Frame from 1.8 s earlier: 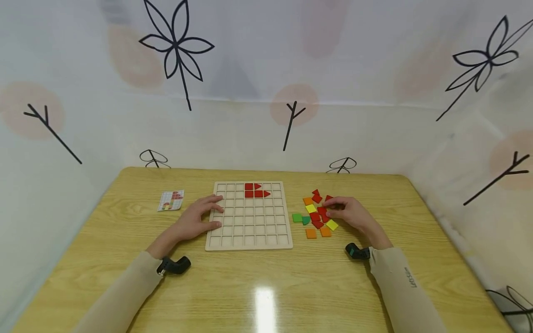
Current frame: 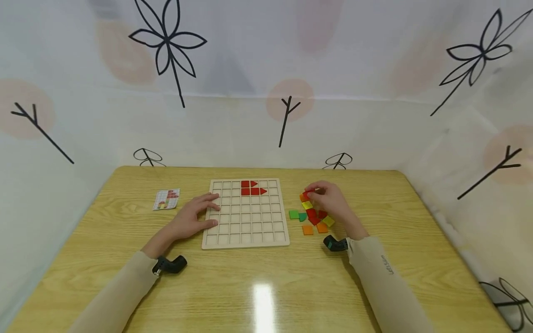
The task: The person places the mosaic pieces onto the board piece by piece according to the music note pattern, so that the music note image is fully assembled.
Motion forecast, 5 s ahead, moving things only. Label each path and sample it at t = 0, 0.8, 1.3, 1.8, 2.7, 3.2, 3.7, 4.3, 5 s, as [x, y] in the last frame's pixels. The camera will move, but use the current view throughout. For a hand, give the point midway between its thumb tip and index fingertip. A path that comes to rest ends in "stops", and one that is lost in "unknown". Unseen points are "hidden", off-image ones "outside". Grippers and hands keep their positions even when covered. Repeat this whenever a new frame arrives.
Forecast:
red square tile: [306, 195] [264, 192] [248, 197] stops
right hand: [314, 194] [272, 194] [256, 198] [254, 201] [254, 201] [256, 198] [272, 193] [320, 190] [323, 197]

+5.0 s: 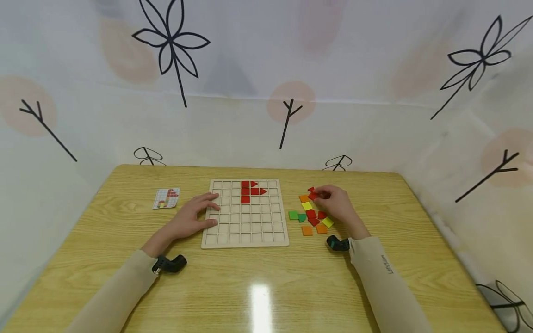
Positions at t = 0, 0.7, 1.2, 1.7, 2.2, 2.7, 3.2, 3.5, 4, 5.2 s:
red square tile: [313, 196] [316, 195] [312, 197] [286, 197] [263, 197] [255, 198] stops
right hand: [323, 198] [324, 196] [319, 195] [294, 196] [271, 197] [264, 199] [263, 200] [264, 199] [285, 195] [320, 212]

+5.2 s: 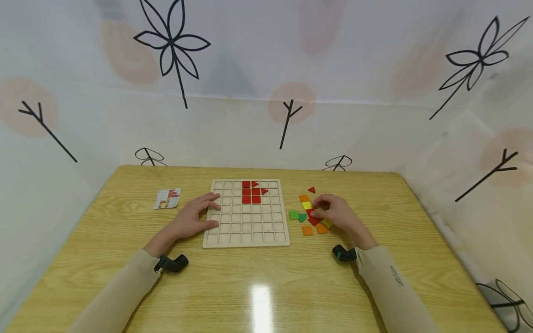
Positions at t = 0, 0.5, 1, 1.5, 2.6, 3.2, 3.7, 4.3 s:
red square tile: [311, 213] [313, 211] [312, 202] [282, 196] [266, 197] stops
right hand: [320, 211] [320, 211] [319, 202] [290, 194] [271, 196] stops

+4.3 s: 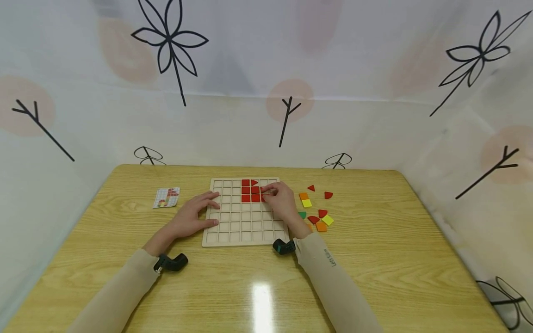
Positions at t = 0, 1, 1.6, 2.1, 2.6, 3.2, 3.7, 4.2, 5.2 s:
red triangle tile: [311, 188] [311, 188] [311, 188] [315, 191] [314, 188] [293, 190] [276, 197] stops
right hand: [270, 194] [342, 193] [321, 187] [324, 191] [323, 187] [302, 191] [283, 197] stops

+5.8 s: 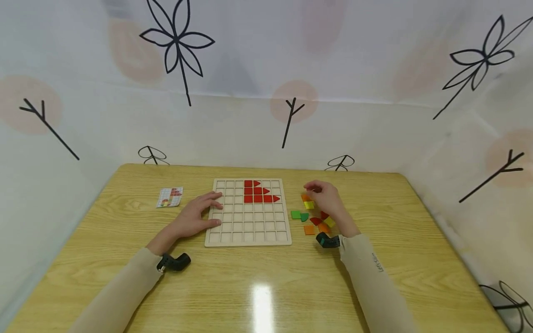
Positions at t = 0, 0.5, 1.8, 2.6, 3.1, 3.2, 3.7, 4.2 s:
orange square tile: [306, 197] [306, 197] [287, 197] [251, 207] stops
right hand: [313, 190] [312, 196] [295, 197] [259, 209] stops

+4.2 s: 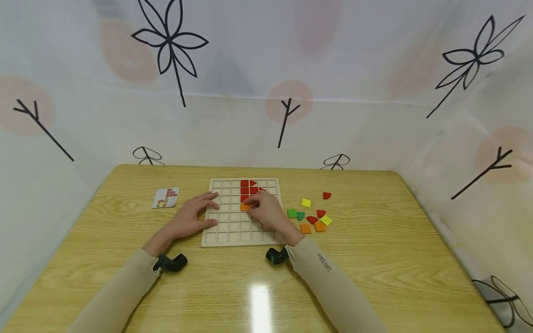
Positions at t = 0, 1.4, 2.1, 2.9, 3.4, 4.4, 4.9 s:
green square tile: [292, 213] [292, 213] [292, 213] [291, 214] [291, 212] [256, 213] [248, 217]
right hand: [252, 209] [323, 198] [298, 213] [297, 215] [294, 211] [264, 215] [257, 219]

